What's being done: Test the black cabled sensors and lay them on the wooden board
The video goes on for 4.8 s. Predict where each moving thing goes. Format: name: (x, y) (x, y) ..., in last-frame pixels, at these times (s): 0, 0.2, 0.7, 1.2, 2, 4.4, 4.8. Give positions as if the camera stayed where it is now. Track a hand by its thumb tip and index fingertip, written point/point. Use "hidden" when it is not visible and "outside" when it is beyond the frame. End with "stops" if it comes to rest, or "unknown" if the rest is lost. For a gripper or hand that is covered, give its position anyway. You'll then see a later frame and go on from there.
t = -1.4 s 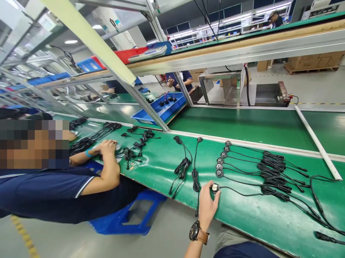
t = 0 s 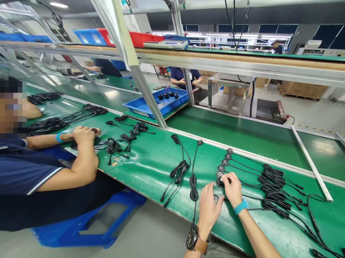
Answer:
black cabled round sensor: (215, 199) hidden hidden hidden (239, 202) stops
black cabled round sensor: (219, 183) (220, 183) (219, 185) (218, 189) (234, 190) (221, 191) (220, 190)
black test cap with white top: (220, 181) (221, 182) (220, 184) (220, 187) (232, 189) (221, 188) (220, 188)
left hand: (219, 195)/(216, 183) (219, 188)/(220, 179) (219, 187)/(217, 183) (220, 189)/(215, 183) (313, 239)/(312, 246) (225, 189)/(217, 179) (223, 190)/(218, 181)
right hand: (224, 176)/(222, 181) (223, 174)/(222, 179) (224, 177)/(222, 183) (237, 196)/(236, 187) (331, 232)/(322, 237) unknown

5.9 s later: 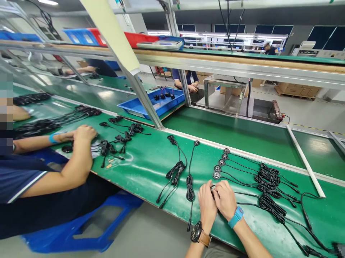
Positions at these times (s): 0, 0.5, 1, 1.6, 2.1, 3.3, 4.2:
black test cap with white top: (213, 188) (218, 172) hidden hidden (211, 178) stops
black tester lead with connector: (307, 220) (307, 220) (307, 220) (307, 213) (304, 216) (310, 218) (316, 222)
left hand: (212, 191)/(212, 182) (217, 188)/(212, 181) (214, 176)/(213, 170) (233, 183)/(225, 175) (309, 230)/(306, 236) (303, 208)/(300, 206) (318, 232)/(314, 235)
right hand: (215, 189)/(213, 194) (219, 169)/(220, 175) (216, 174)/(215, 176) (311, 219)/(306, 219) (328, 229)/(316, 222) (329, 229)/(318, 220) (327, 228)/(318, 219)

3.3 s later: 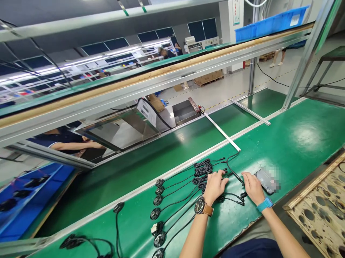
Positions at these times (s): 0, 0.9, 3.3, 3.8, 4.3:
left hand: (227, 178)/(227, 177) (240, 186)/(242, 190) (160, 230)/(154, 223) unknown
right hand: (244, 177)/(241, 174) (243, 178)/(240, 174) (195, 217)/(192, 209) unknown

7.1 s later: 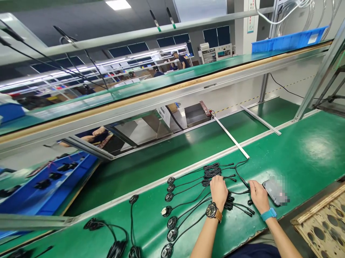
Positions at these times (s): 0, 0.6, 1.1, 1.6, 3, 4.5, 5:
black test cap with white top: (164, 211) (164, 211) (164, 211) (164, 211) (164, 211) (172, 205) (171, 207)
left hand: (224, 180)/(226, 181) (225, 178)/(225, 181) (234, 184)/(236, 185) (245, 191)/(248, 194) (245, 192)/(247, 196) (175, 207)/(167, 204) (173, 209)/(167, 204)
right hand: (251, 183)/(247, 183) (249, 184)/(246, 184) (250, 183)/(247, 182) (250, 184)/(246, 181) (249, 185)/(245, 182) (272, 214)/(274, 203) unknown

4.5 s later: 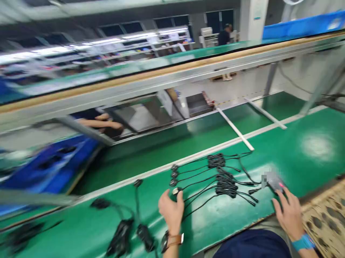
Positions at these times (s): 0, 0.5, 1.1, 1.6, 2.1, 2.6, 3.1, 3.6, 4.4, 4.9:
black cabled round sensor: (176, 192) (174, 195) (171, 196) (165, 199) (169, 197) (173, 195) (177, 193) (180, 191) stops
black cabled round sensor: (173, 182) (173, 182) (173, 182) (173, 182) (174, 182) (178, 189) (174, 183) stops
black test cap with white top: (175, 191) (175, 192) (176, 192) (175, 192) (175, 179) (173, 182) stops
black tester lead with connector: (249, 176) (249, 176) (249, 176) (249, 176) (249, 176) (249, 176) (246, 174) (244, 173) (244, 170) (241, 168)
left hand: (179, 192)/(170, 190) (176, 194)/(169, 189) (174, 197)/(168, 191) (169, 199)/(167, 192) (172, 199)/(167, 192) (174, 198)/(169, 192) (178, 192)/(171, 189) (240, 178)/(240, 183) (238, 173)/(241, 174) (242, 174)/(244, 176)

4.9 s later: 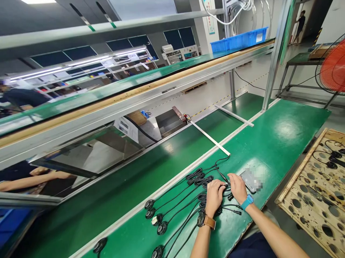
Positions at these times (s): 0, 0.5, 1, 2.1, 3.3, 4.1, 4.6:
black cabled round sensor: (158, 219) (158, 219) (158, 219) (163, 217) (170, 213) (170, 209) hidden
black test cap with white top: (155, 220) (155, 220) (155, 220) (160, 216) (168, 212) (159, 207) (160, 208)
left hand: (223, 186)/(226, 186) (223, 186)/(226, 187) (224, 188)/(226, 189) (157, 222)/(148, 221) (156, 225)/(147, 222) (153, 229)/(147, 223) (153, 229)/(148, 224)
right hand: (230, 177)/(226, 176) (229, 178)/(226, 177) (227, 178)/(225, 180) (251, 195)/(251, 190) (243, 196)/(244, 190) (142, 218)/(142, 225) (140, 214)/(140, 221)

